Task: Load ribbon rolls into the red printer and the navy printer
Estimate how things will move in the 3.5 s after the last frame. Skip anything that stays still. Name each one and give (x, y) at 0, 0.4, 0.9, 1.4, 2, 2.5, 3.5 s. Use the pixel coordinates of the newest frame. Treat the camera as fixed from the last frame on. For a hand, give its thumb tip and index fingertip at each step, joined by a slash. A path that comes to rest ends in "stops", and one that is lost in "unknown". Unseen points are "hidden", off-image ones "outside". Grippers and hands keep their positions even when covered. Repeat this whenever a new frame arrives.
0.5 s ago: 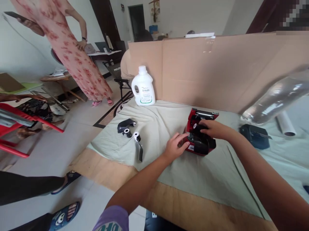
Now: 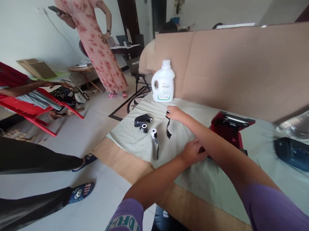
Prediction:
red printer with black lid: (229, 136) (228, 138) (226, 141) (230, 143) (230, 143) (230, 144) (226, 144)
black ribbon roll with white core: (168, 116) (165, 124) (165, 120) stops
black ribbon roll with white core: (154, 134) (154, 134) (149, 138) (224, 134) (223, 142) hidden hidden
right hand: (167, 116)/(167, 113) (160, 120)/(156, 119) (150, 139)/(143, 136) (230, 135)/(220, 128) (232, 134)/(229, 136) unknown

